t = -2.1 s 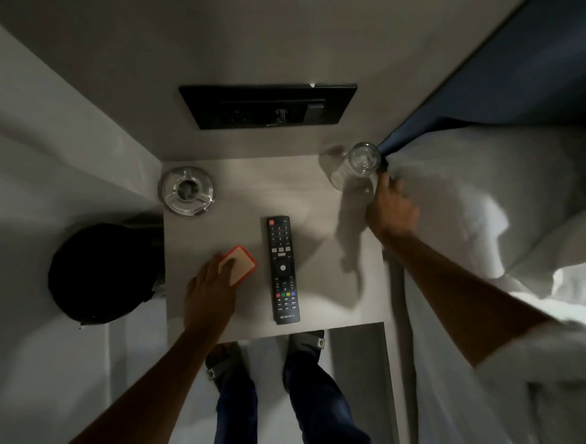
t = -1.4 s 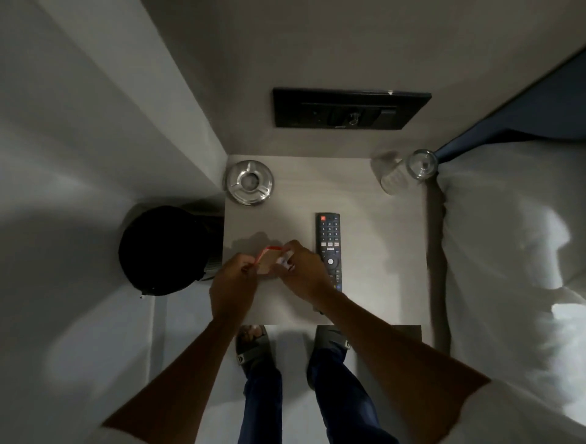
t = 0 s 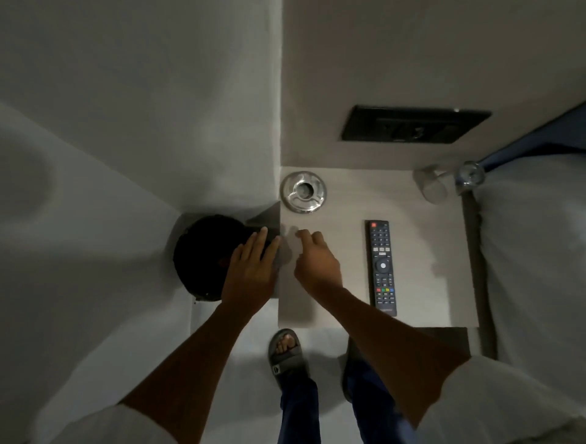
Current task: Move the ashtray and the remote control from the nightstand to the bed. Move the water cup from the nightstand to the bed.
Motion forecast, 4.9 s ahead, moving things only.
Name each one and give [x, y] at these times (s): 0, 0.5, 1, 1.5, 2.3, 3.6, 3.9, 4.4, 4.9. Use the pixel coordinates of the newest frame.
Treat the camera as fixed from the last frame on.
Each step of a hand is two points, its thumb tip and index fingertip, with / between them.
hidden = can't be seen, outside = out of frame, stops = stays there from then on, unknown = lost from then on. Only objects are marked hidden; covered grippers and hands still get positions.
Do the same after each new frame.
round metal ashtray: [303, 191] [312, 190] [351, 247] outside outside stops
black remote control: [382, 267] [384, 263] [447, 303] outside outside stops
clear drinking glass: [451, 183] [451, 183] [451, 183] [451, 183] [451, 183] [476, 249] outside outside outside
left hand: [278, 267]/[273, 243] [324, 211]/[311, 169] [361, 277]/[357, 228] outside outside [485, 273]/[478, 226] outside outside outside
right hand: [300, 259]/[297, 234] [376, 286]/[399, 264] [422, 328]/[446, 314] outside outside [517, 247]/[517, 230] outside outside outside

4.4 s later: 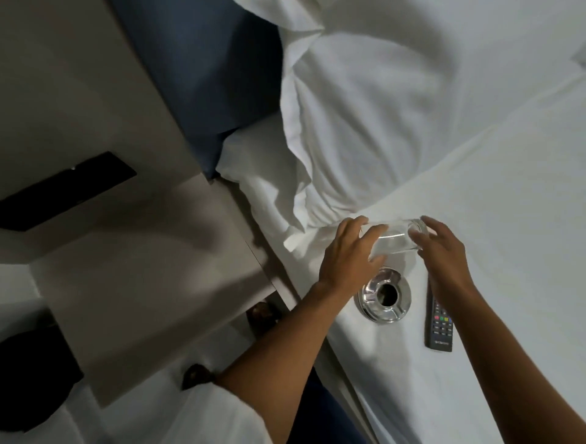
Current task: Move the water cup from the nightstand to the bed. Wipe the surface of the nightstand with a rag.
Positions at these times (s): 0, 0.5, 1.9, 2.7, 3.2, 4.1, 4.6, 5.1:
clear drinking glass: [394, 237] [381, 231] stops
blue folded rag: hidden hidden outside [134, 419] [203, 302] [173, 311] [241, 260] [204, 287]
left hand: [382, 257]/[382, 227] [344, 274]/[342, 239] outside [111, 436]/[115, 438] [141, 341]/[127, 321] [141, 342]/[119, 320] stops
right hand: [411, 230]/[416, 217] [401, 235]/[412, 211] outside [127, 424]/[150, 395] [199, 303]/[198, 277] [159, 332]/[156, 305] [229, 267]/[235, 244] [194, 302]/[192, 276]

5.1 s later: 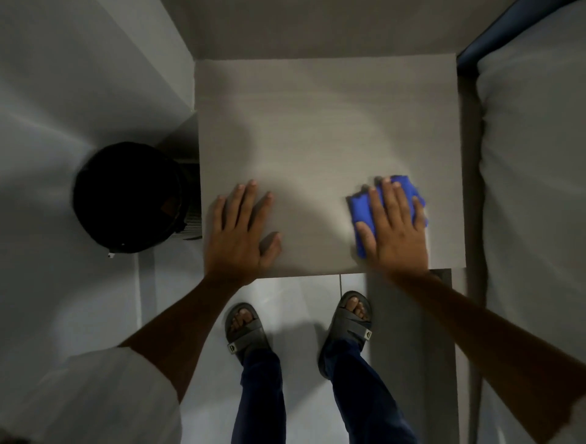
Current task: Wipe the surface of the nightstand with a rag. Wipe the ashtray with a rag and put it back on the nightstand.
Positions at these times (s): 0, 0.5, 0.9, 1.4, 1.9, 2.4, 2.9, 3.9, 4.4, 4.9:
blue folded rag: [386, 211] [432, 125] [340, 82] [231, 93] [254, 117] [244, 196] [323, 227] [395, 310] outside outside
left hand: [275, 233]/[265, 193] [277, 235]/[266, 195] [277, 234]/[266, 194] [275, 237]/[263, 196] [252, 232]/[230, 202] [224, 267]/[204, 236] [271, 266]/[253, 227] [388, 295]/[379, 280] outside outside
right hand: [361, 223]/[375, 188] [411, 122]/[438, 100] [310, 86]/[338, 62] [207, 104]/[219, 70] [226, 132]/[234, 94] [217, 217]/[225, 182] [296, 243]/[309, 207] [399, 320]/[407, 291] outside outside

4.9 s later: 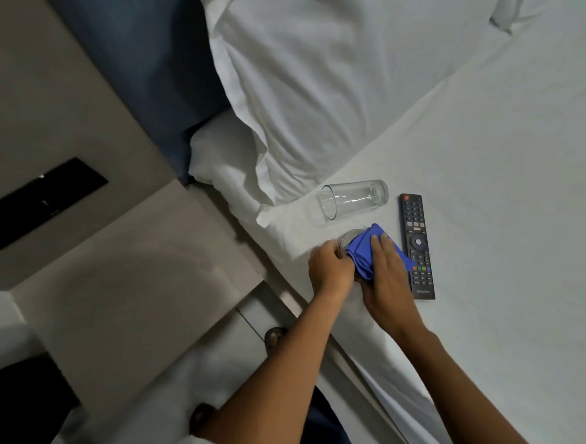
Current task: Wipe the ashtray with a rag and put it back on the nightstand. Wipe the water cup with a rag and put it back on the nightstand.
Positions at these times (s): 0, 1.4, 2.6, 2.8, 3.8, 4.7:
round metal ashtray: [353, 246] [127, 355] [53, 298] stops
clear drinking glass: [353, 199] [353, 199] hidden hidden [355, 199] [127, 302]
blue folded rag: [375, 252] [155, 345] [142, 312] [153, 305] [397, 234] [120, 297]
left hand: [345, 253]/[347, 245] [105, 376]/[95, 358] [100, 318]/[79, 300] [95, 318]/[76, 298] [348, 215]/[356, 178] [97, 318]/[116, 301]
right hand: [366, 276]/[376, 240] [172, 368]/[134, 349] [158, 328]/[143, 301] [170, 321]/[156, 293] [394, 256]/[412, 221] [141, 322]/[117, 277]

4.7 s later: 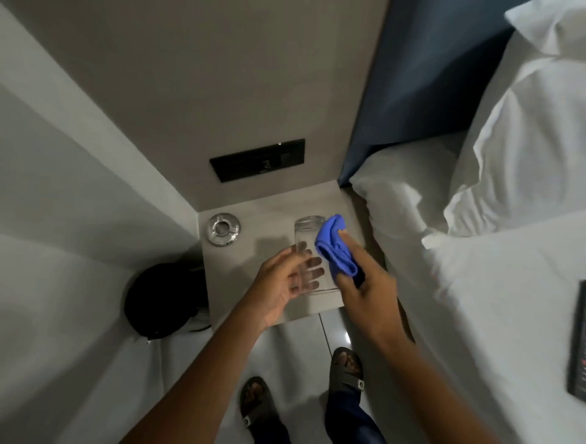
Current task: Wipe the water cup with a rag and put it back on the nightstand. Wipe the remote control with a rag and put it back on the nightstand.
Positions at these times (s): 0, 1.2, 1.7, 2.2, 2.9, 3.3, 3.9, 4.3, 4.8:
black remote control: [579, 343] [579, 343] [579, 343] [579, 343] [579, 343] [579, 343] outside [521, 306] [329, 241]
clear drinking glass: [315, 255] [299, 271] [313, 212] [321, 192] stops
blue folded rag: [336, 247] [322, 254] [363, 262] [398, 250] [421, 261] outside outside outside [329, 233]
left hand: [311, 254]/[315, 250] [301, 263]/[299, 261] [329, 221]/[307, 209] [333, 201]/[314, 189] [339, 225]/[351, 203] [491, 307]/[505, 285] outside/[576, 323] [516, 323]/[514, 306] [322, 258]/[329, 243]
right hand: [341, 273]/[343, 232] [323, 266]/[321, 231] [364, 272]/[361, 247] [396, 265]/[396, 238] [420, 273]/[433, 244] outside outside outside [336, 261]/[321, 232]

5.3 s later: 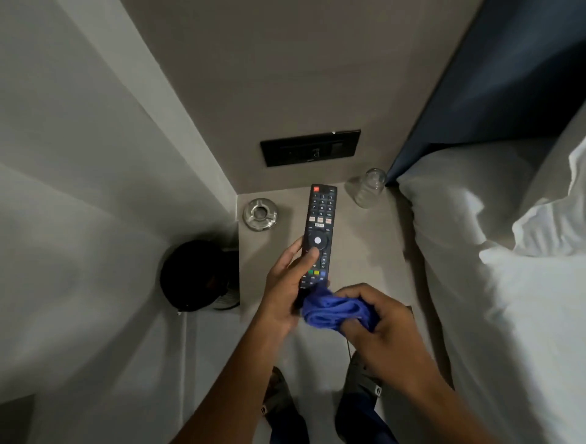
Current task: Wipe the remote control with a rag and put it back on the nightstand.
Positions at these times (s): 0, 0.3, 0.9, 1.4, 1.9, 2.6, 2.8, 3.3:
black remote control: [318, 242] [326, 248] [292, 233] [318, 256] stops
blue folded rag: [336, 308] [407, 229] [323, 261] [384, 290] [407, 280] [377, 304] [347, 323] outside
left hand: [318, 249]/[314, 239] [335, 257]/[329, 245] [299, 252]/[305, 240] [331, 264]/[314, 263] [331, 265]/[310, 263] [331, 267]/[342, 283] [329, 312]/[309, 288] outside
right hand: [342, 318]/[329, 304] [408, 232]/[408, 210] [331, 275]/[318, 249] [384, 293]/[382, 272] [407, 285]/[404, 260] [387, 301]/[390, 280] [359, 302]/[358, 297] outside

